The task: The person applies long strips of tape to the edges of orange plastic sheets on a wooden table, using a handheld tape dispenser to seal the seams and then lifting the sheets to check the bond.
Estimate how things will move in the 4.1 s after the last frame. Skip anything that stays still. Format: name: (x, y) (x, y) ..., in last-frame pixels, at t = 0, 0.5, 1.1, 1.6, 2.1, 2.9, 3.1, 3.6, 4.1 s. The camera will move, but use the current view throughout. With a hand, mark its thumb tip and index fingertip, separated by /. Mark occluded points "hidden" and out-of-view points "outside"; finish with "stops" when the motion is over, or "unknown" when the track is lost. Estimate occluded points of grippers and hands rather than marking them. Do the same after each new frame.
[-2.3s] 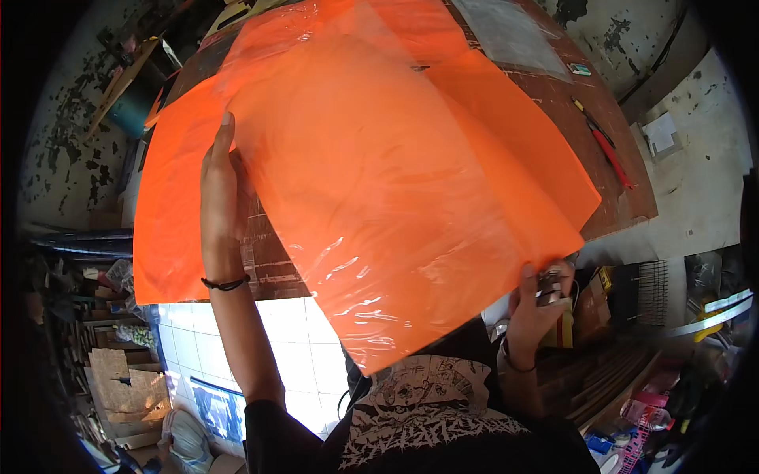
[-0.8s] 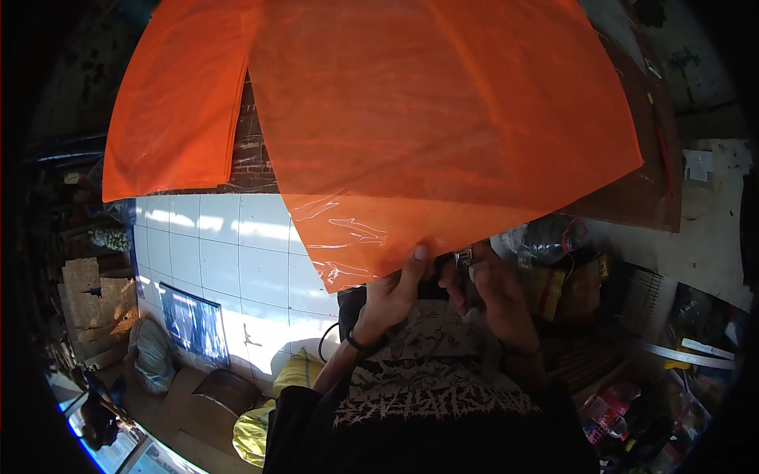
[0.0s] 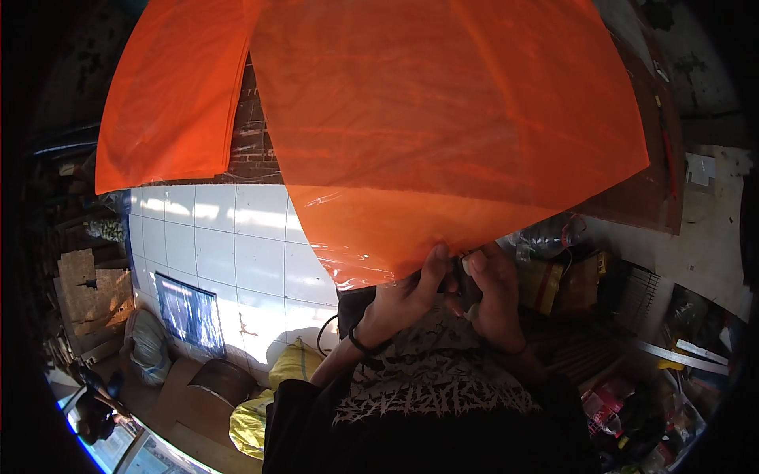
orange plastic sheet: (433, 113) (431, 111) (430, 111) (456, 87) (503, 83) outside (470, 21) (452, 40) (456, 46)
small metal stapler: (463, 275) (462, 276) (459, 277) (627, 205) (652, 164) (679, 196) (683, 160) (619, 34) (616, 23)
left hand: (440, 245)/(450, 246) (440, 246)/(452, 238) (440, 247)/(456, 243) (378, 256)/(398, 252) (305, 178)/(316, 169) (251, 13)/(266, 14) (241, 33)/(250, 39) (246, 58)/(234, 67) (269, 18)/(266, 30)
right hand: (470, 246)/(452, 237) (467, 244)/(454, 238) (463, 247)/(453, 231) (630, 185)/(622, 176) (644, 147)/(659, 143) (678, 171)/(681, 168) (680, 137)/(681, 136) (606, 27)/(621, 35) (619, 31)/(624, 24)

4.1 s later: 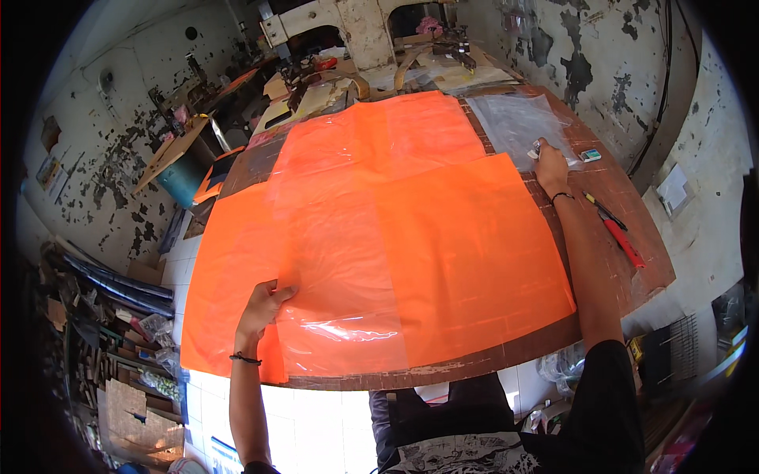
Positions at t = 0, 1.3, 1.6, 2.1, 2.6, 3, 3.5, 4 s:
orange plastic sheet: (415, 273) hidden (401, 284) (398, 281) (396, 270) (400, 271) (431, 275) (408, 276)
small metal stapler: (535, 150) (549, 263) (519, 180) (487, 163) (493, 149) (509, 167) (570, 192) (527, 184)
clear plastic bag: (522, 128) (480, 269) (478, 265) (478, 267) (472, 257) (480, 257) (507, 262) (481, 267)
clear plastic bag: (522, 128) (482, 269) (480, 264) (479, 266) (472, 256) (480, 258) (508, 263) (482, 262)
right hand: (540, 156)/(541, 143) (543, 264)/(547, 250) (512, 187)/(517, 182) (482, 174)/(492, 162) (480, 161)/(490, 150) (497, 186)/(505, 171) (547, 197)/(560, 195) (504, 194)/(518, 183)

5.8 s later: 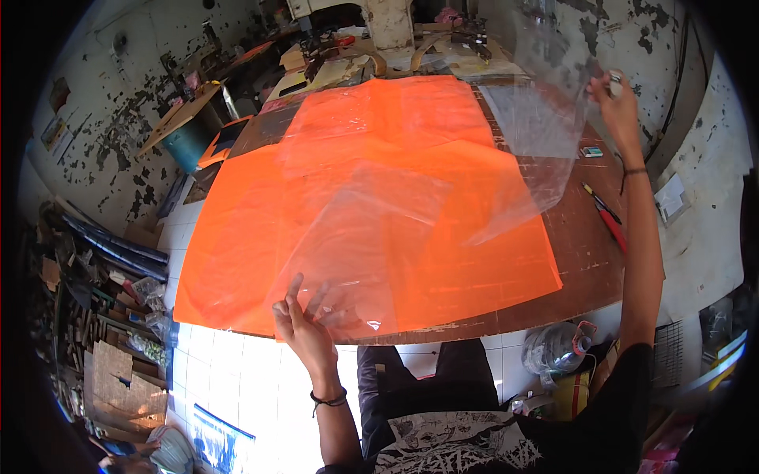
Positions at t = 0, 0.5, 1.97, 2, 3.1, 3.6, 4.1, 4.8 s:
orange plastic sheet: (403, 243) (403, 243) (400, 244) (402, 244) (408, 242) (412, 240) (428, 230) (379, 248)
small metal stapler: (614, 85) (678, 92) (529, 171) (526, 171) (524, 170) (533, 168) (564, 155) (517, 179)
clear plastic bag: (362, 249) (406, 258) (460, 249) (462, 250) (479, 239) (486, 235) (508, 219) (455, 242)
clear plastic bag: (540, 136) (595, 64) (529, 122) stops
left hand: (288, 293)/(294, 300) (422, 368)/(422, 350) (451, 160)/(427, 134) (457, 160)/(432, 134) (470, 143)/(455, 152) (384, 123)/(368, 116) (324, 198)/(303, 185) (265, 192)/(257, 182)
right hand: (594, 76)/(598, 76) (660, 65)/(666, 77) (530, 172)/(538, 166) (520, 175)/(529, 169) (503, 180)/(515, 162) (521, 172)/(527, 166) (544, 145)/(557, 149) (504, 190)/(510, 184)

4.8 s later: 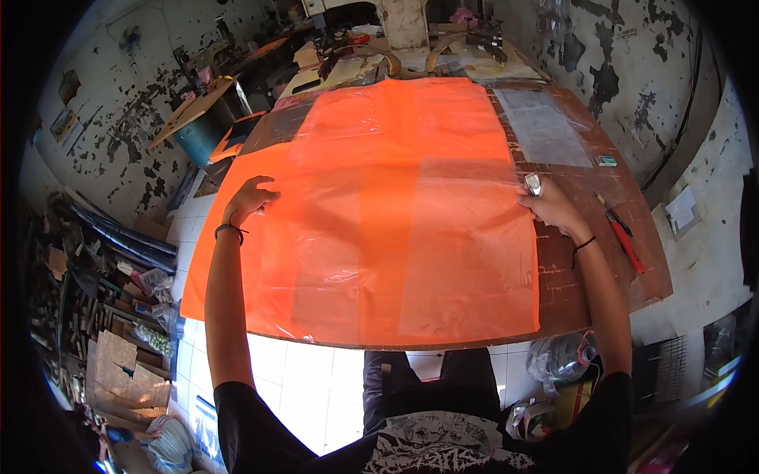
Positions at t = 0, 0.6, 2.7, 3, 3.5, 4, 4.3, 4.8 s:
orange plastic sheet: (391, 249) (398, 277) hidden (413, 279) (424, 278) (424, 272) (428, 268) (427, 264)
small metal stapler: (534, 185) (554, 278) (533, 393) (552, 394) (540, 376) (543, 372) (540, 367) (542, 373)
clear plastic bag: (468, 246) (465, 278) hidden (462, 287) (469, 289) (473, 281) (474, 277) (471, 274)
left hand: (277, 188)/(269, 177) (439, 270)/(444, 219) unknown
right hand: (520, 196)/(526, 190) (534, 280)/(546, 277) (515, 375)/(528, 377) (538, 376)/(548, 381) (520, 360)/(532, 362) (520, 360)/(535, 363) (515, 360)/(533, 360) (516, 366)/(532, 364)

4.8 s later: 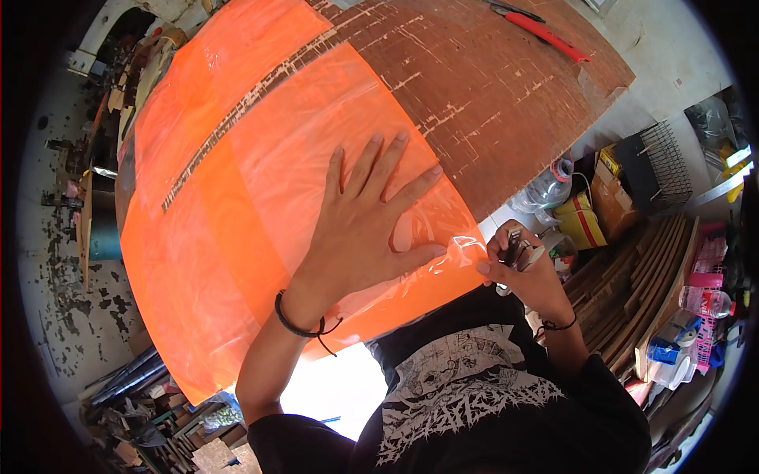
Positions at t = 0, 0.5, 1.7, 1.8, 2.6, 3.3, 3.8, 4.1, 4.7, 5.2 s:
right hand: (479, 260)/(501, 244) (489, 250)/(507, 240) (473, 278)/(502, 253) (473, 274)/(499, 250) (483, 264)/(507, 246) (486, 253)/(510, 246) (485, 251)/(506, 248) (486, 254)/(509, 249) (489, 255)/(511, 247) (492, 257)/(514, 247)

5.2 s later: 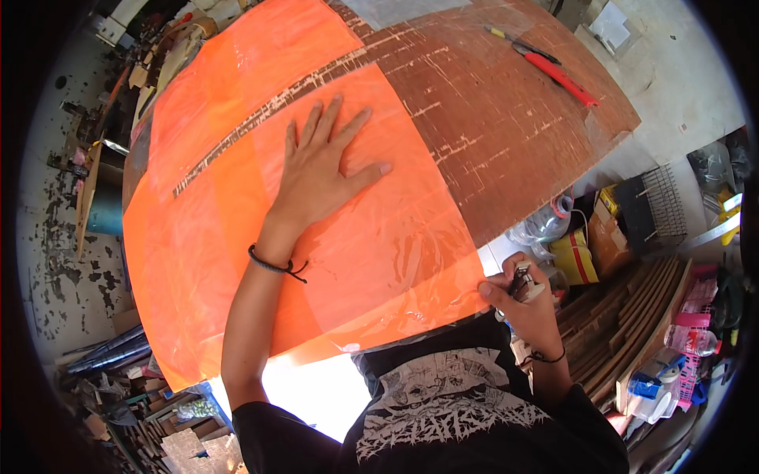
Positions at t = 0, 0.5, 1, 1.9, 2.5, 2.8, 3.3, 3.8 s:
orange plastic sheet: (302, 219) (304, 228) (302, 228) (298, 235) (299, 235) (299, 237) (302, 240) (303, 243)

